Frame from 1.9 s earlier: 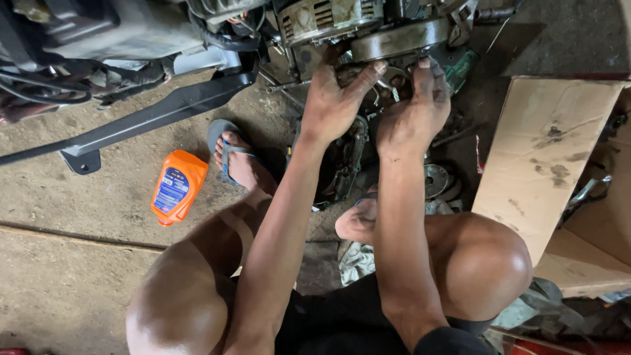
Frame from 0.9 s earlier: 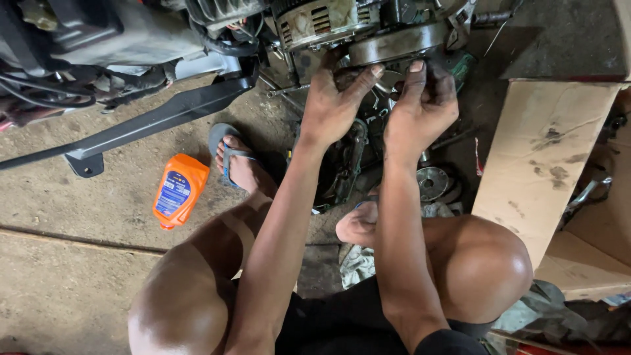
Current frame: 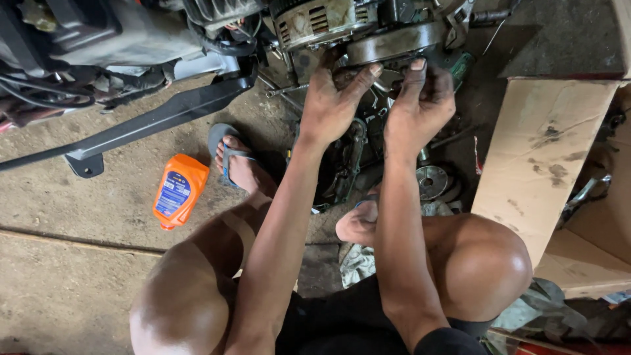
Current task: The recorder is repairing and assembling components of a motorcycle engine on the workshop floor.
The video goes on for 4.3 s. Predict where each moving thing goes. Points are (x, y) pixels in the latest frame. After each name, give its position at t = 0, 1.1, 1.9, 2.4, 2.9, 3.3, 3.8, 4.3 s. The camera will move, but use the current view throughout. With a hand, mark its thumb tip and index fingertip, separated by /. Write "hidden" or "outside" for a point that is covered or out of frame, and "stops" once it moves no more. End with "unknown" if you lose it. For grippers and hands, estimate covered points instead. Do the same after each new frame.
red-handled impact screwdriver: (512, 7) (512, 7) (512, 7) (480, 34) (470, 37) (462, 50) (392, 174) (373, 182)
left hand: (377, 71)/(369, 65) (374, 71)/(366, 64) (396, 50)/(358, 42) (395, 96)/(387, 83) (401, 91)/(395, 77) (407, 110)/(399, 95) (388, 162)/(382, 146) (367, 140)/(372, 135)
right hand: (420, 67)/(411, 75) (413, 68)/(414, 64) (464, 3)/(453, 14) (465, 35)/(480, 35) (458, 28)/(457, 39) (447, 70)/(443, 73) (385, 211)/(388, 191) (367, 210)/(379, 199)

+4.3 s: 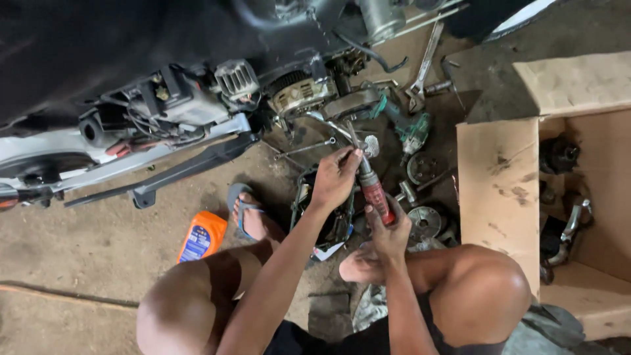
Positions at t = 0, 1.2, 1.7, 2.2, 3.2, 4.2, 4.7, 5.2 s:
left hand: (359, 150)/(363, 150) (333, 113)/(334, 125) (342, 100)/(326, 116) (340, 101)/(335, 113) (337, 105)/(330, 121) (343, 102)/(336, 117) (347, 103)/(341, 116) (349, 102)/(339, 117)
right hand: (369, 210)/(376, 200) (366, 204)/(381, 194) (371, 191)/(374, 193) (363, 194)/(364, 190) (367, 187)/(371, 191) (367, 195)/(365, 195) (363, 204)/(376, 192) (367, 199)/(385, 182)

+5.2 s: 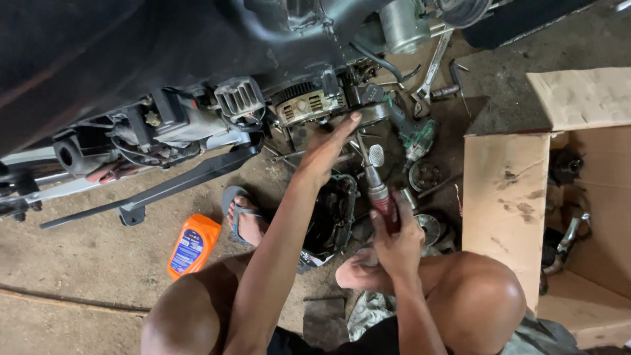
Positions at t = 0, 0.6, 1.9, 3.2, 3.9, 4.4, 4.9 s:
red-handled impact screwdriver: (377, 187) (373, 193) (374, 189) (372, 187) (375, 189) (363, 186) (363, 183)
left hand: (359, 111)/(344, 122) (364, 114)/(343, 118) (342, 134)/(346, 107) (340, 125)/(351, 97) (328, 122)/(350, 98) (330, 122)/(342, 93) (331, 119)/(342, 91)
right hand: (370, 212)/(391, 195) (384, 214)/(385, 193) (378, 211)/(384, 188) (381, 211)/(383, 187) (379, 216)/(387, 193) (364, 209)/(373, 186) (363, 207)/(376, 184)

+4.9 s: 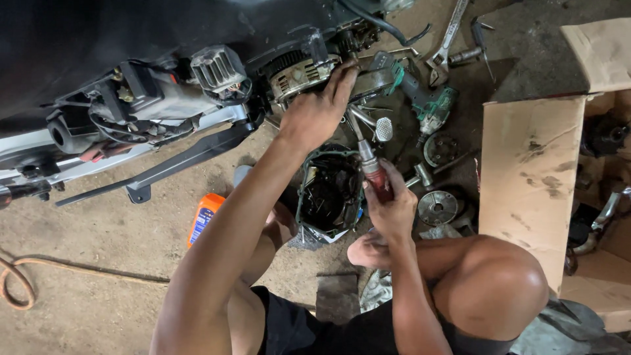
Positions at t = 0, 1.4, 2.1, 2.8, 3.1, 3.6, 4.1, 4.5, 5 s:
red-handled impact screwdriver: (369, 163) (368, 164) (364, 166) (369, 165) (367, 167) (370, 166) (400, 163) (397, 163) (393, 160)
left hand: (334, 95)/(345, 64) (340, 93)/(345, 64) (337, 93)/(342, 64) (336, 97)/(356, 68) (335, 98)/(354, 69) (335, 105)/(352, 75) (345, 111)/(354, 75) stops
right hand: (369, 187)/(382, 164) (377, 178)/(375, 172) (369, 188)/(369, 169) (373, 176)/(377, 161) (373, 178)/(375, 162) (376, 177)/(376, 159) (390, 181)/(407, 161) (387, 177)/(406, 159) (393, 175)/(400, 166)

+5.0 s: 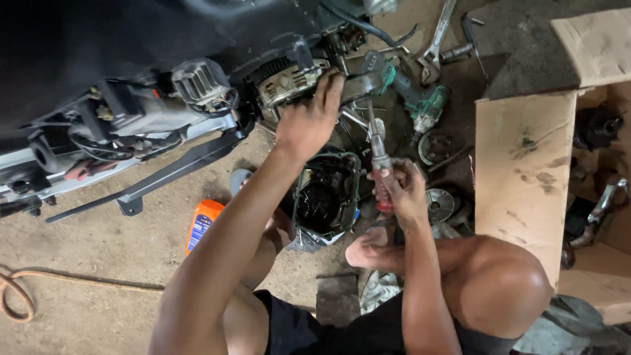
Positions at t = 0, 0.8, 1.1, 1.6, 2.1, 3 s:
red-handled impact screwdriver: (381, 160) (386, 160) (388, 159) (388, 153) (388, 148) (392, 146)
left hand: (331, 108)/(335, 75) (330, 108)/(337, 72) (331, 104)/(339, 72) (328, 101)/(342, 70) (328, 99)/(345, 67) (330, 101)/(350, 67)
right hand: (381, 174)/(388, 165) (393, 165)/(392, 167) (388, 165)/(389, 164) (372, 169)/(394, 152) (376, 147)/(389, 147) (385, 132)/(390, 132)

